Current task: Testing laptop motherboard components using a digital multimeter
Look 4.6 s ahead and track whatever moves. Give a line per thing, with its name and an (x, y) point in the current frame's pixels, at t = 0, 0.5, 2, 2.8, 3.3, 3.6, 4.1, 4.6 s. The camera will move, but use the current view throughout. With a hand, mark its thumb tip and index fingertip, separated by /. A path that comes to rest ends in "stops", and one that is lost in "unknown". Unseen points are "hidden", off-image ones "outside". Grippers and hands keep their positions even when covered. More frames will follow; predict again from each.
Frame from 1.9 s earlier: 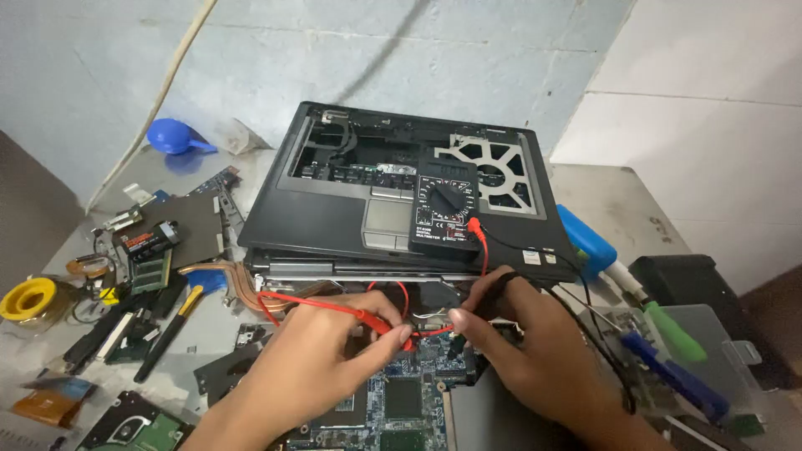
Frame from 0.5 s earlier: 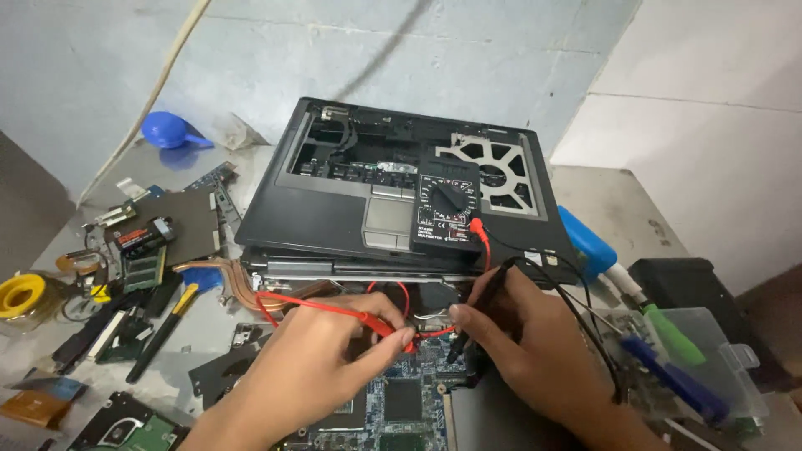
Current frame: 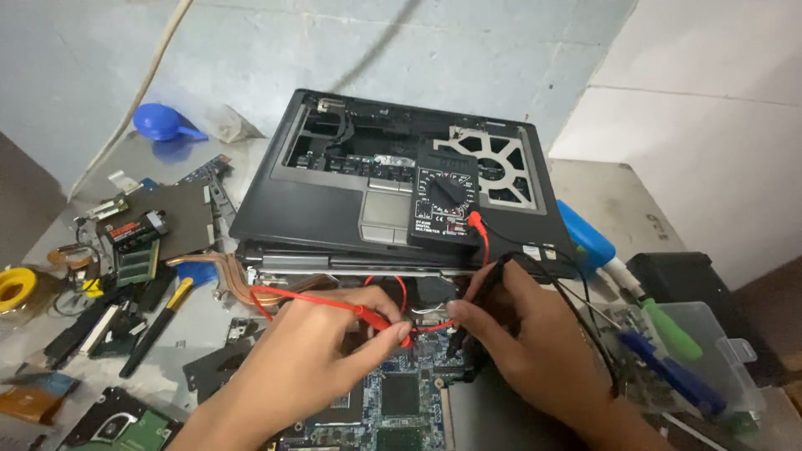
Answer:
black multimeter probe: (476, 308) (476, 307) (496, 204) (466, 203) (481, 189) (550, 256) (481, 285) (488, 295)
right hand: (455, 308)/(471, 305) (456, 310)/(474, 308) (464, 194)/(459, 187) (444, 196)/(444, 192) (451, 180)/(450, 175) (543, 224)/(516, 242) (480, 288)/(486, 287) (467, 282)/(478, 292)

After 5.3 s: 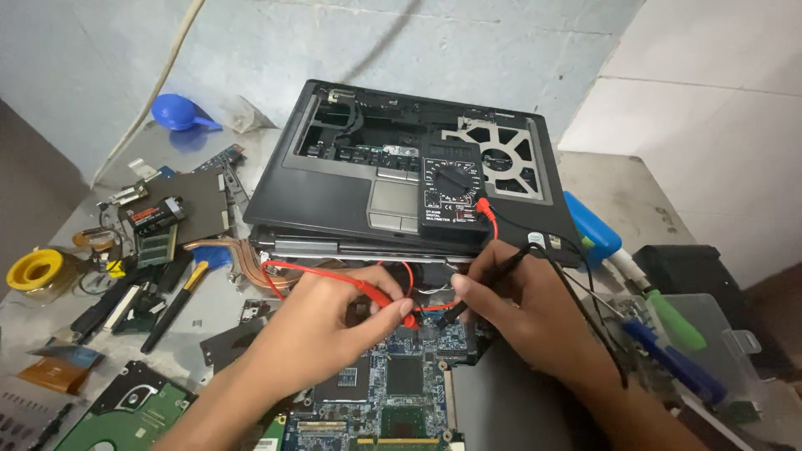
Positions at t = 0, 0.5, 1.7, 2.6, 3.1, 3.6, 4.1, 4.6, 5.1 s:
left hand: (407, 305)/(393, 325) (407, 308)/(398, 327) (410, 313)/(397, 328) (409, 312)/(395, 332) (408, 311)/(395, 326) (408, 312)/(393, 332) (409, 311)/(396, 327) (414, 317)/(404, 337) (416, 321)/(409, 327)

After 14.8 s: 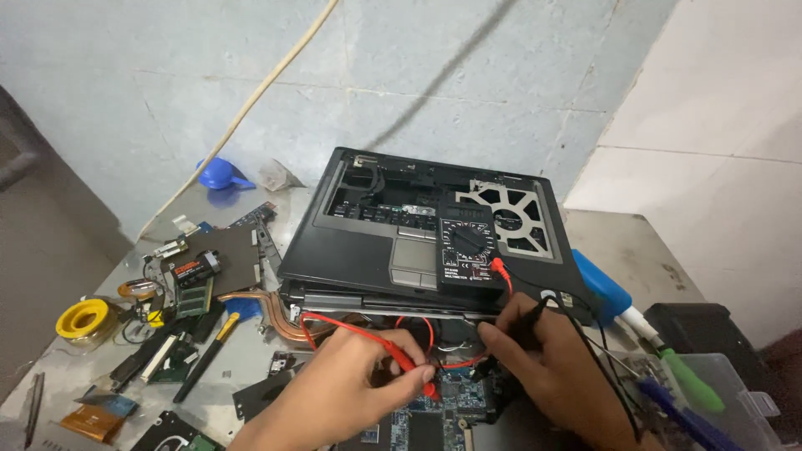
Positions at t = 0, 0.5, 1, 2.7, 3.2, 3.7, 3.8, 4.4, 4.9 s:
red multimeter probe: (410, 367) (408, 365) (410, 370) (376, 405) (365, 375) (375, 370) (375, 368) (378, 366) (374, 360)
black multimeter probe: (511, 337) (491, 351) (493, 356) hidden (498, 335) (483, 377) (479, 380) (470, 385) (468, 383)
left hand: (428, 373)/(420, 385) (432, 371)/(419, 387) (433, 377)/(421, 391) (402, 406)/(400, 422) (386, 380)/(378, 401) (394, 377)/(385, 395) (396, 374)/(385, 397) (395, 373)/(380, 396) (392, 370)/(376, 397)
right hand: (485, 330)/(502, 345) (462, 347)/(479, 357) (462, 349)/(480, 366) unknown

